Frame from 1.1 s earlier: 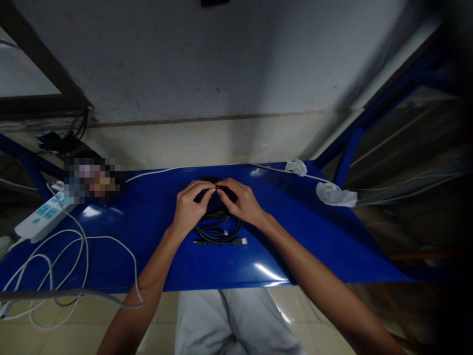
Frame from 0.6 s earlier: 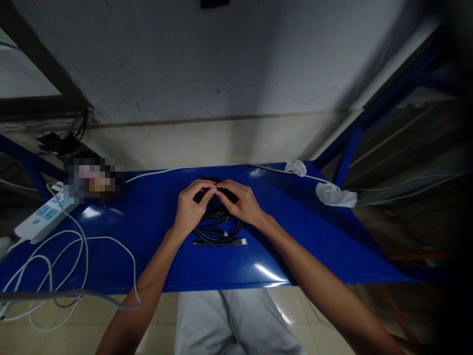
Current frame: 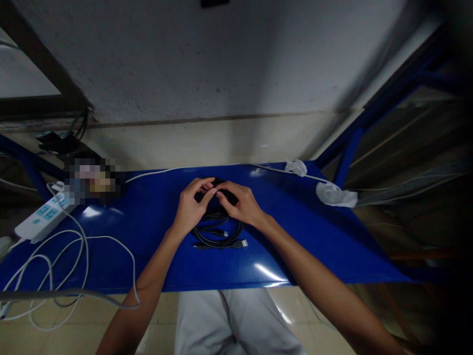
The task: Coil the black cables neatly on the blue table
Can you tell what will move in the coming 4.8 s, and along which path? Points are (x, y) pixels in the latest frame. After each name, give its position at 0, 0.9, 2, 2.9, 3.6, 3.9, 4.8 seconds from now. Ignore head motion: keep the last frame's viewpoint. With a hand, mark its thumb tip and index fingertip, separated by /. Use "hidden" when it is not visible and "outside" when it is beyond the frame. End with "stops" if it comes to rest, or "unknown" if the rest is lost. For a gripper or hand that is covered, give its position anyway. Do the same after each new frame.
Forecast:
coiled black cable: (218, 218) (219, 219) (218, 219) (217, 222) (210, 208) (212, 196) (224, 197)
coiled black cable: hidden hidden hidden (202, 209) (202, 209) (202, 209) (225, 202)
left hand: (216, 189)/(216, 180) (217, 190)/(216, 189) (214, 191)/(216, 188) (223, 259)/(228, 248) (209, 245)/(220, 237) (204, 214)/(211, 209) (202, 183)/(200, 177)
right hand: (218, 194)/(213, 191) (219, 193)/(216, 192) (215, 193)/(215, 192) (214, 195)/(213, 195) (200, 178)/(201, 179) (199, 168)/(200, 169) (225, 185)/(223, 172)

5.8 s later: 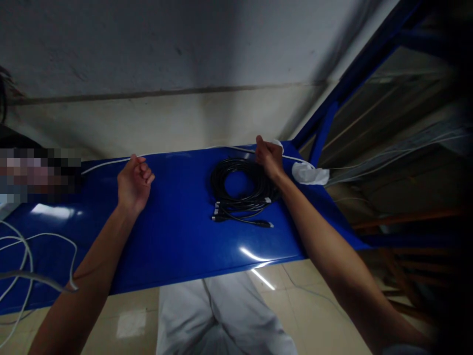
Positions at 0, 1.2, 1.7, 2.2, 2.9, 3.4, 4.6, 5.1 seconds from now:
right hand: (258, 135)/(258, 154) (263, 138)/(266, 155) (265, 137)/(267, 155) (261, 138)/(266, 158) (272, 139)/(274, 161) (278, 135)/(280, 159) (283, 134)/(284, 158) (283, 134)/(285, 157)

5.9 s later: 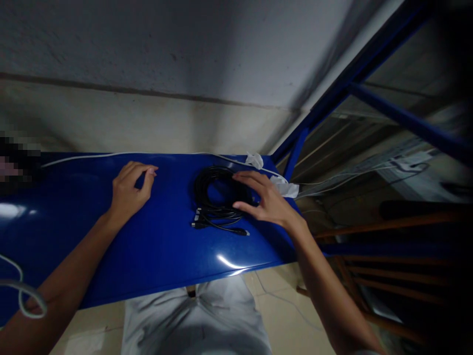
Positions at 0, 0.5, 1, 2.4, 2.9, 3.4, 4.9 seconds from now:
coiled black cable: (221, 193) (221, 194) (221, 196) (196, 169) (159, 194) (163, 203) (169, 179)
left hand: (152, 172)/(157, 173) (154, 173)/(159, 174) (156, 175)/(161, 174) (148, 162)/(158, 156) (149, 165)/(160, 164) (165, 174)/(166, 170) (149, 155)/(163, 171)
right hand: (233, 205)/(232, 179) (234, 212)/(231, 205) (224, 218)/(231, 210) (194, 217)/(208, 206) (159, 228)/(172, 220) (163, 254)/(170, 224) (187, 157)/(186, 171)

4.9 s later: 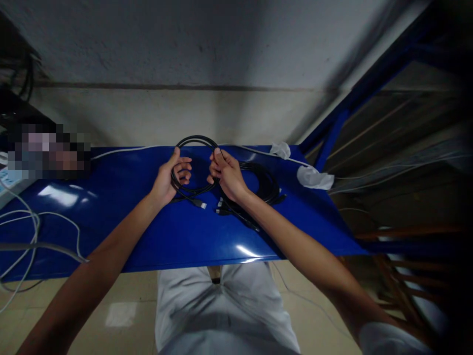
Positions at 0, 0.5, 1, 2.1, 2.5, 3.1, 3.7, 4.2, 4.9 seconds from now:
coiled black cable: (196, 168) (185, 165) (183, 169) (178, 187) (178, 187) (178, 187) (179, 186) (190, 200) (187, 202)
left hand: (180, 145)/(190, 161) (175, 152)/(173, 154) (176, 157)/(168, 145) (170, 166)/(167, 157) (199, 205)/(197, 197) (195, 208)/(194, 204) (197, 206)/(191, 207) (211, 213)/(206, 216) (162, 156)/(160, 157)
right hand: (215, 144)/(213, 159) (184, 181)/(208, 149) (185, 199)/(191, 161) (245, 159)/(242, 156) (251, 162)/(250, 162) (249, 166)/(245, 166) stops

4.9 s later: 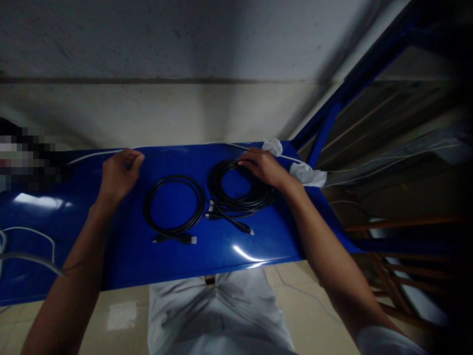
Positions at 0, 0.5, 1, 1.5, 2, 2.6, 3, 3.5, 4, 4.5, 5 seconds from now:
coiled black cable: (240, 186) (240, 186) (240, 186) (240, 186) (243, 184) (223, 178) (176, 170) (165, 151) (159, 171) (154, 163) (134, 189)
left hand: (144, 158)/(143, 159) (144, 161)/(138, 156) (247, 169)/(246, 147) (244, 160)/(244, 159) (249, 152)/(244, 154) (239, 129)/(223, 142) (168, 118)/(168, 132) (170, 174)/(193, 182) (179, 194)/(213, 226) (164, 196)/(195, 192) (153, 232)/(160, 218)
right hand: (240, 163)/(236, 165) (242, 158)/(239, 160) (242, 158)/(239, 160) (246, 154)/(242, 154) (278, 127)/(271, 133) (238, 81)/(243, 126) (167, 94)/(199, 142) (155, 47)/(198, 117) (107, 67)/(182, 146) (153, 204)/(186, 203) (154, 204)/(174, 207)

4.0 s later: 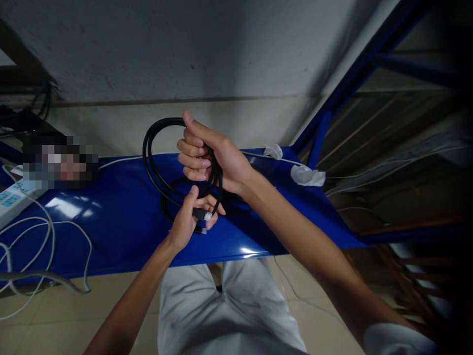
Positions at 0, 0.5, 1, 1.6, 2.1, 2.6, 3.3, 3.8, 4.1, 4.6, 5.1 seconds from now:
coiled black cable: (183, 164) (178, 159) (160, 181) (167, 203) stops
left hand: (196, 184)/(223, 213) (186, 183)/(208, 185) (175, 214)/(178, 208) (157, 223)/(169, 227) (168, 224)/(157, 232) (155, 220)/(151, 231) (161, 221)/(157, 233) (235, 181)/(232, 162) (228, 184)/(231, 174) (228, 184)/(230, 167) (233, 177)/(233, 167)
right hand: (171, 95)/(203, 142) (184, 181)/(204, 186) (179, 189)/(191, 196) (183, 202)/(205, 208) (191, 171)/(188, 172) unknown

